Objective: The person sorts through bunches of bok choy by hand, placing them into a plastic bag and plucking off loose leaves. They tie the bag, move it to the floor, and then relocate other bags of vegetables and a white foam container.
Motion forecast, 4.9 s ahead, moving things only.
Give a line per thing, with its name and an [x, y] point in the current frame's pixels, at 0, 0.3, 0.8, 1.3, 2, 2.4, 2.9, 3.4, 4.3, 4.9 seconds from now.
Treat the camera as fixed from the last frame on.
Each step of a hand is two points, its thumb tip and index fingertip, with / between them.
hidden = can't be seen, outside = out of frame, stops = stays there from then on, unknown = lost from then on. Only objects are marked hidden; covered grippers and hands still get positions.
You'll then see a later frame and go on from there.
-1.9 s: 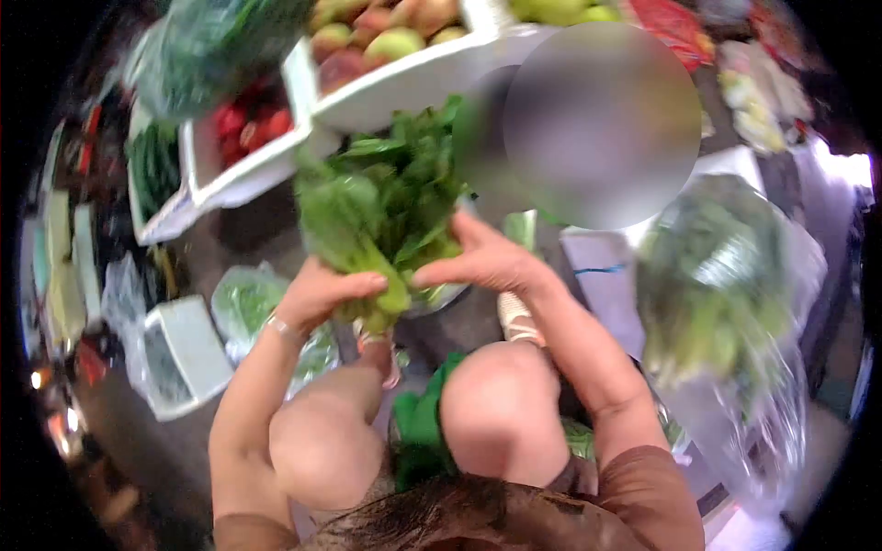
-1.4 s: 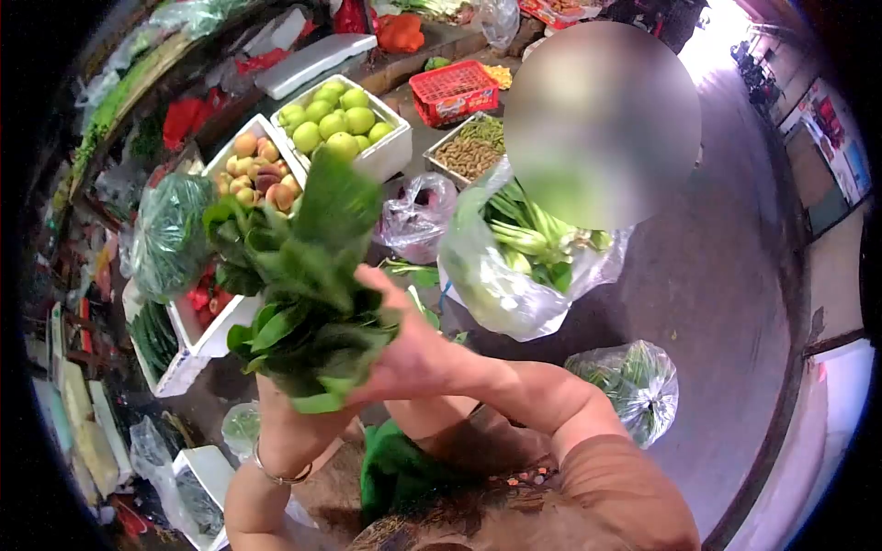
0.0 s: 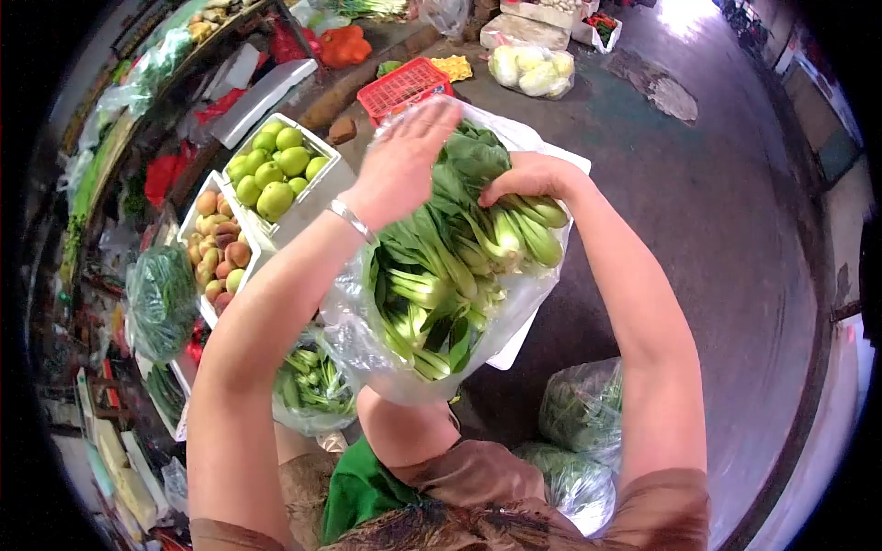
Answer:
bunch of bok choy: [496, 193] [501, 201] [500, 199] [505, 190] [475, 205] [475, 205] [475, 205] hidden hidden hidden
large clear plastic bag of stacked bok choy: [448, 269] [460, 264] [470, 259] [476, 252] [466, 255] [474, 249] [483, 254] stops
left hand: [414, 160]/[455, 104] [524, 246]/[541, 169] [512, 205]/[510, 171] [507, 196]/[501, 162] [421, 372]/[441, 325] [257, 404]/[245, 373] [253, 403]/[253, 391] [300, 433]/[301, 429] [297, 407]/[294, 401] [300, 402]/[300, 396]
right hand: [485, 207]/[484, 194] [505, 192]/[499, 180] [574, 191]/[579, 177] [593, 129]/[584, 128] [531, 171]/[540, 167] [566, 151]/[569, 135] [236, 380]/[238, 370] [318, 402]/[318, 392] [323, 378]/[326, 382] [307, 396]/[311, 399]

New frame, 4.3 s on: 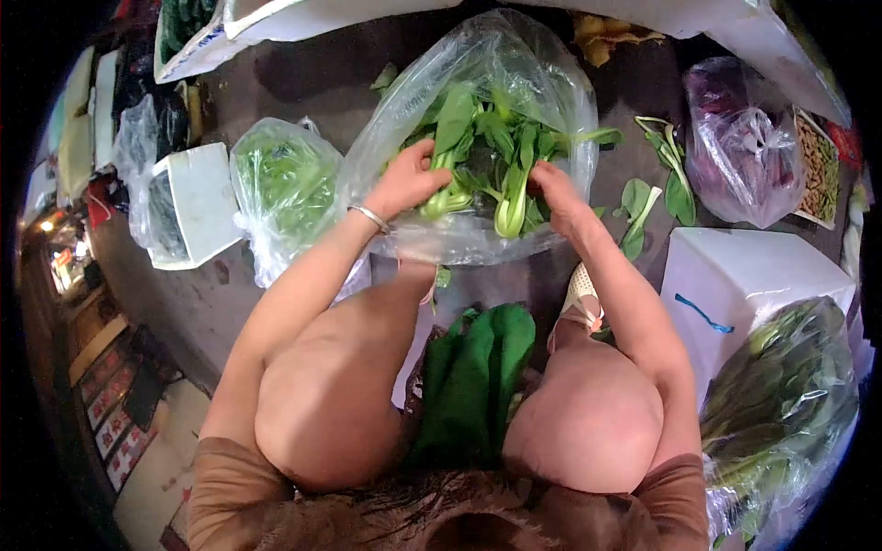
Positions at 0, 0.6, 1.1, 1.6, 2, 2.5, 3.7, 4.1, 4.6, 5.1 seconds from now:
bunch of bok choy: [449, 158] [452, 162] [466, 171] [470, 163] [473, 162] [481, 163] [497, 164] [487, 155] [378, 138] [367, 144]
left hand: [445, 177]/[439, 151] [471, 192]/[469, 168] [486, 182]/[489, 171] [479, 177]/[485, 163] [481, 179]/[492, 161] [488, 202]/[499, 173] [502, 204]/[496, 160] [503, 221]/[476, 152] [403, 168]/[410, 158] [391, 178]/[401, 163]
right hand: [527, 170]/[518, 171] [498, 201]/[487, 191] [502, 205]/[490, 176] [510, 207]/[502, 209] [522, 197]/[509, 196] [510, 200]/[503, 217] [481, 228]/[481, 197] [487, 186]/[474, 191] [466, 206]/[467, 173] [467, 226]/[469, 204]

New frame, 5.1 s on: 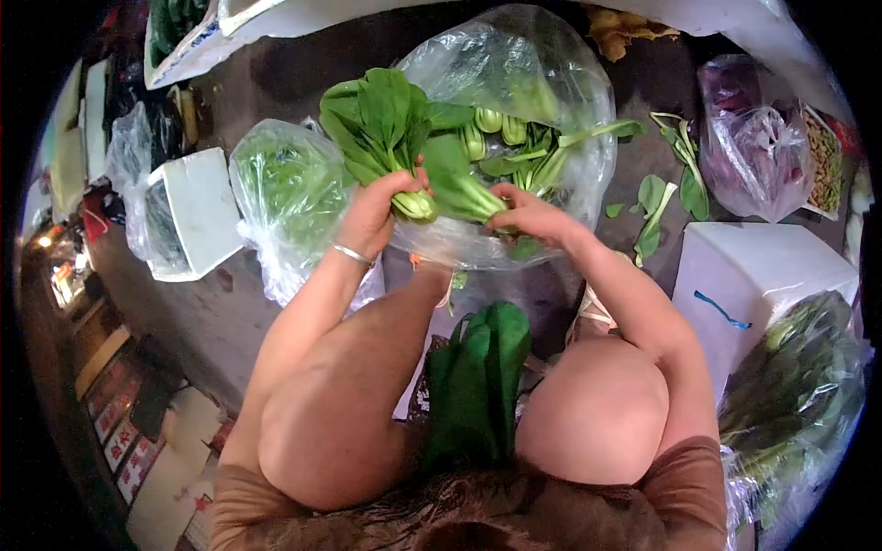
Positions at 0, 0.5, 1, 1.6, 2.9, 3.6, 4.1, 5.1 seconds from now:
bunch of bok choy: [383, 145] [437, 176] [446, 180] [466, 185] [451, 169] [437, 148] [405, 116] [407, 111]
clear plastic bag of loose bok choy: [499, 135] [499, 135] [499, 135] [499, 135] [499, 135] [499, 135] [522, 132] [534, 135]
left hand: [411, 181]/[419, 164] [461, 196]/[472, 191] [474, 205]/[474, 197] [490, 211]/[491, 201] [469, 202]/[489, 182] [465, 168]/[467, 166] [438, 147]/[415, 135] [441, 176]/[451, 151]
right hand: [489, 228]/[488, 204] [461, 231]/[465, 199] [577, 178]/[593, 177] [496, 206]/[492, 183] [502, 226]/[501, 225] [495, 235]/[486, 223] [587, 75]/[614, 48] [504, 105]/[536, 97]

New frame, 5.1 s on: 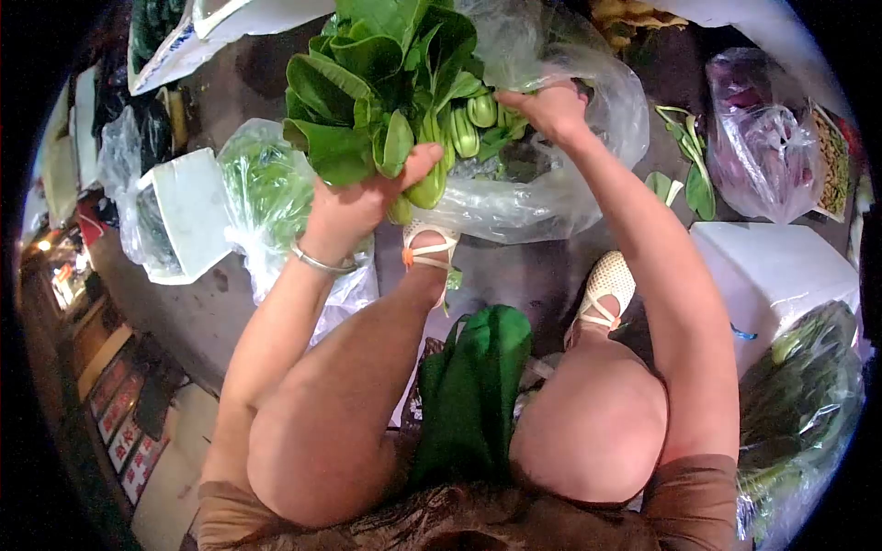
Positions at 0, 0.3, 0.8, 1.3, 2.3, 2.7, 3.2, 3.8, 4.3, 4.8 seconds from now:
bunch of bok choy: [386, 110] [400, 114] [406, 130] [405, 141] [415, 144] [413, 148] [411, 149] [437, 197] hidden outside
left hand: [425, 182]/[436, 153] [447, 180]/[433, 165] [449, 184]/[434, 157] [444, 186]/[435, 163] [452, 190]/[444, 170] [450, 190]/[441, 172] [443, 186]/[441, 172] [491, 361]/[530, 293] unknown
right hand: [499, 98]/[534, 89] [493, 133]/[527, 106] [483, 106]/[487, 106] [490, 87]/[481, 94] [476, 119]/[508, 103] [473, 114]/[504, 103] [531, 142]/[524, 134] [774, 463]/[769, 332] unknown

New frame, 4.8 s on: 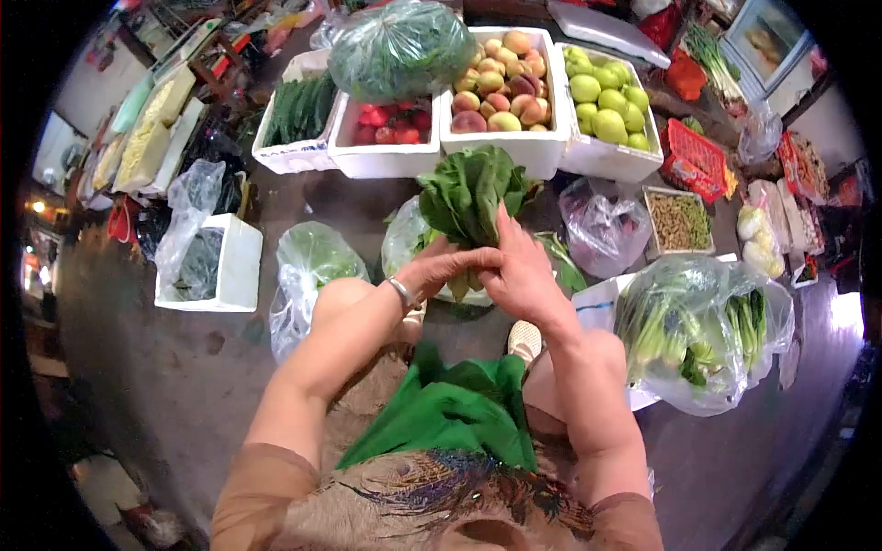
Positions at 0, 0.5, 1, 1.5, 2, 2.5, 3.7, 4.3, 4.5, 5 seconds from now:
bunch of bok choy: [475, 214] [467, 195] [438, 181] [439, 174] [417, 170] [451, 180] [451, 183] [416, 172] [427, 175] [460, 189]
left hand: [501, 257]/[497, 220] [476, 222]/[484, 211] [439, 208]/[474, 185] [441, 192]/[476, 175] [407, 168]/[446, 158] [450, 206]/[486, 183] [428, 170]/[472, 168] [401, 161]/[438, 156] [419, 169]/[453, 166] [464, 194]/[480, 191]
right hand: [487, 264]/[500, 201] [533, 211]/[538, 171] [492, 240]/[491, 238] [502, 242]/[500, 228] [538, 229]/[546, 224] [583, 208]/[563, 211] [539, 217]/[531, 199] [532, 239]/[525, 247] [510, 246]/[515, 220] [522, 256]/[518, 242]

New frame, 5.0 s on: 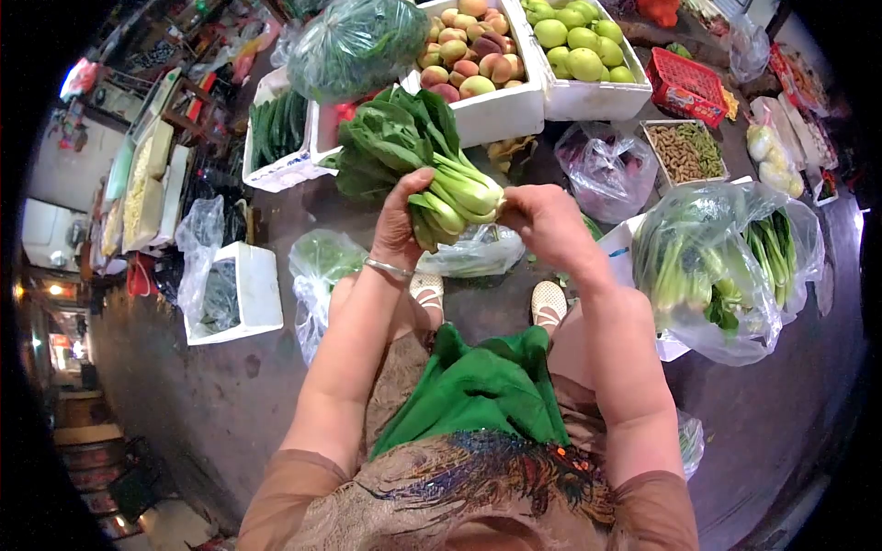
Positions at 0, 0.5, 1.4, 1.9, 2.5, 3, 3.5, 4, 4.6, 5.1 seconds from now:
bunch of bok choy: [420, 165] [468, 179] [853, 218] [767, 246] [748, 219] [745, 229] [741, 223] [739, 226] hidden hidden
large clear plastic bag of stacked bok choy: [726, 269] [726, 269] [726, 269] [739, 287] [726, 271] [722, 266] [719, 268] [718, 258] stops
clear plastic bag of loose bok choy: [466, 237] [466, 237] [466, 237] [466, 237] [466, 237] [466, 237] [466, 237] [466, 237] [466, 237] [456, 216]
left hand: [422, 169]/[445, 162] [476, 210]/[476, 184] [811, 311]/[826, 197] [724, 253]/[751, 201] [723, 144]/[716, 137] [732, 139]/[726, 132] [695, 193]/[697, 171] [377, 220]/[381, 205] [402, 232]/[390, 217] [416, 193]/[420, 188]
right hand: [504, 218]/[497, 204] [499, 215]/[495, 182] [821, 246]/[817, 190] [774, 253]/[782, 226] [739, 259]/[756, 215] [743, 243]/[760, 218] [732, 236]/[751, 202] [757, 194]/[760, 153] [460, 250]/[451, 224] [480, 274]/[474, 277]

